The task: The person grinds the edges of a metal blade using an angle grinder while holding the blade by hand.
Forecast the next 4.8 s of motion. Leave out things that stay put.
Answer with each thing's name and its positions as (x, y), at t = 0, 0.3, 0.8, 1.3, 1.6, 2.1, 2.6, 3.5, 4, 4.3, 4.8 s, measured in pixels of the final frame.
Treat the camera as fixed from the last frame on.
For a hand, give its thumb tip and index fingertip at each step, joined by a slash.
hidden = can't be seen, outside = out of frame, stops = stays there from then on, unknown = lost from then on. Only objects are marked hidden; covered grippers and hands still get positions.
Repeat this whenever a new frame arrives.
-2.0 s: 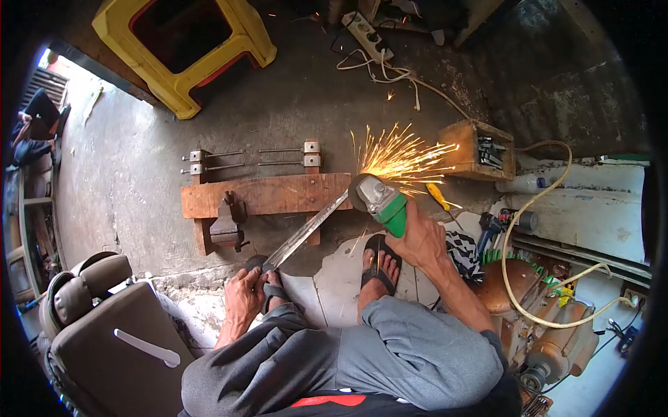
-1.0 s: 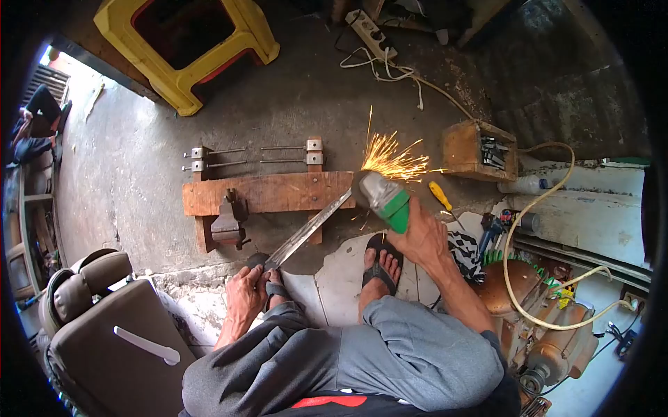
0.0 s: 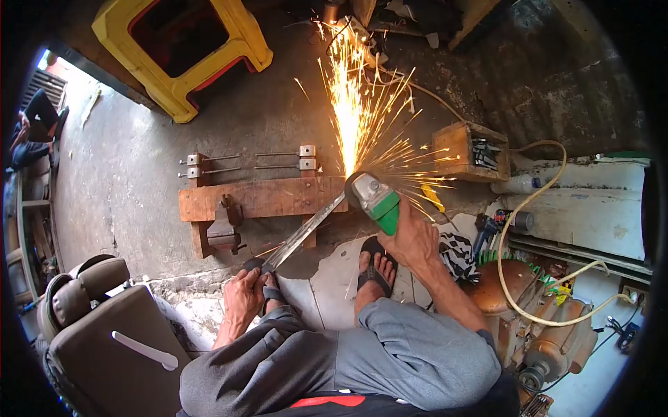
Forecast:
green angle grinder: (376, 201) (373, 203) (376, 197) (370, 203) (373, 200) (358, 211) (358, 215) (371, 196) (364, 201) (377, 193) (376, 194)
right hand: (386, 232)/(402, 200) (385, 231)/(401, 197) (386, 228)/(403, 195) (381, 235)/(398, 200) (383, 235)/(399, 198) (375, 240)/(389, 202) (372, 246)/(384, 207) (377, 233)/(396, 195) (373, 236)/(391, 198) (382, 225)/(402, 191) (382, 225)/(400, 193)

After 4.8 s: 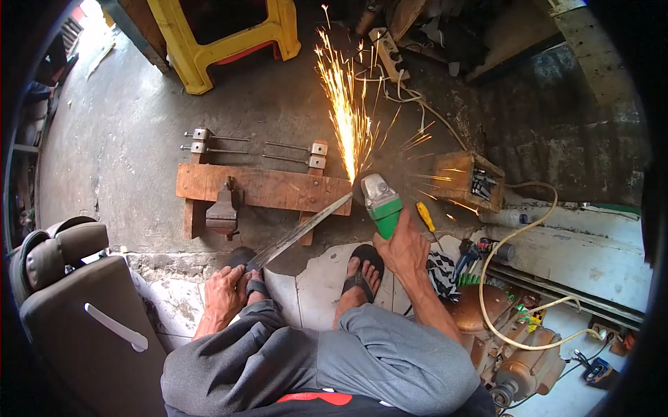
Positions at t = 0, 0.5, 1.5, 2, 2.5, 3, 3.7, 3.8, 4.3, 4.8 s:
green angle grinder: (381, 204) (381, 203) (378, 210) (376, 213) (379, 203) (385, 194) (396, 194) (397, 195) (391, 195) (387, 192)
long metal blade: (299, 231) (299, 232) (300, 232) (298, 226) (298, 225) (301, 222) (305, 223) (305, 223) (306, 221) (307, 219)
left hand: (248, 275)/(243, 269) (249, 278)/(243, 273) (250, 277)/(247, 270) (247, 275)/(242, 270) (248, 273)/(244, 268) (250, 272)/(244, 266) (256, 274)/(252, 270) (255, 273)/(252, 271) (256, 264)/(253, 276) (257, 261)/(254, 271)
right hand: (382, 235)/(404, 207) (379, 234)/(400, 207) (380, 239)/(402, 213) (380, 241)/(400, 220) (384, 233)/(403, 211) (385, 225)/(405, 200) (394, 223)/(416, 207) (393, 225)/(416, 210) (389, 226)/(410, 208) (386, 222)/(408, 197)

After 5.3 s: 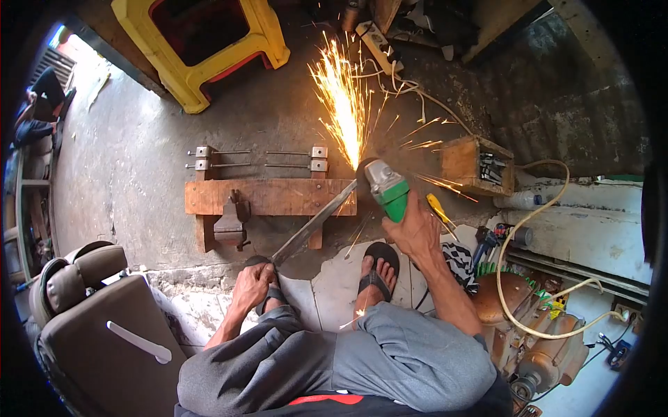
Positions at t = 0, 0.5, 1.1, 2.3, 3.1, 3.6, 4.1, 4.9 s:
green angle grinder: (387, 189) (373, 198) (380, 190) (356, 208) (349, 211) (340, 217) (345, 222) (396, 190)
long metal blade: (314, 223) (314, 219) (318, 214) (332, 198) (346, 185) (346, 183) (352, 187) (330, 201)
left hand: (271, 266)/(266, 276) (276, 252)/(270, 264) (280, 246)/(273, 258) (293, 226)/(286, 240) (297, 218)/(294, 228) (298, 217)/(297, 225) (296, 232)/(290, 226) (293, 229)/(284, 232)
right hand: (389, 222)/(408, 197) (384, 227)/(402, 195) (383, 222)/(402, 195) (368, 239)/(385, 204) (360, 243)/(376, 203) (355, 250)/(369, 212) (359, 258)/(376, 225) (398, 222)/(420, 199)

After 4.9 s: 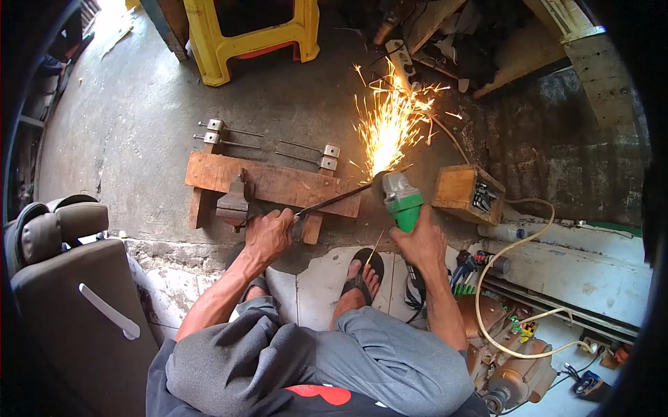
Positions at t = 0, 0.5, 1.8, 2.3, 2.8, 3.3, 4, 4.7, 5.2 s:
green angle grinder: (401, 200) (345, 217) (339, 217) (395, 194) (376, 205) (388, 197) (389, 201) (396, 198) (387, 201)
long metal blade: (336, 199) (351, 187) (348, 188) (317, 208) (309, 216) stops
left hand: (295, 220)/(285, 222) (294, 217)/(286, 225) (289, 223)/(280, 234) (268, 242)/(258, 252) (263, 249)/(254, 257) (262, 250)/(253, 258) (259, 252)/(249, 261) (261, 252)/(255, 262) (262, 251)/(255, 262)
right hand: (398, 230)/(421, 212) (356, 249)/(374, 212) (355, 249)/(373, 212) (393, 223)/(413, 204) (386, 236)/(405, 205) (386, 228)/(406, 207) stops

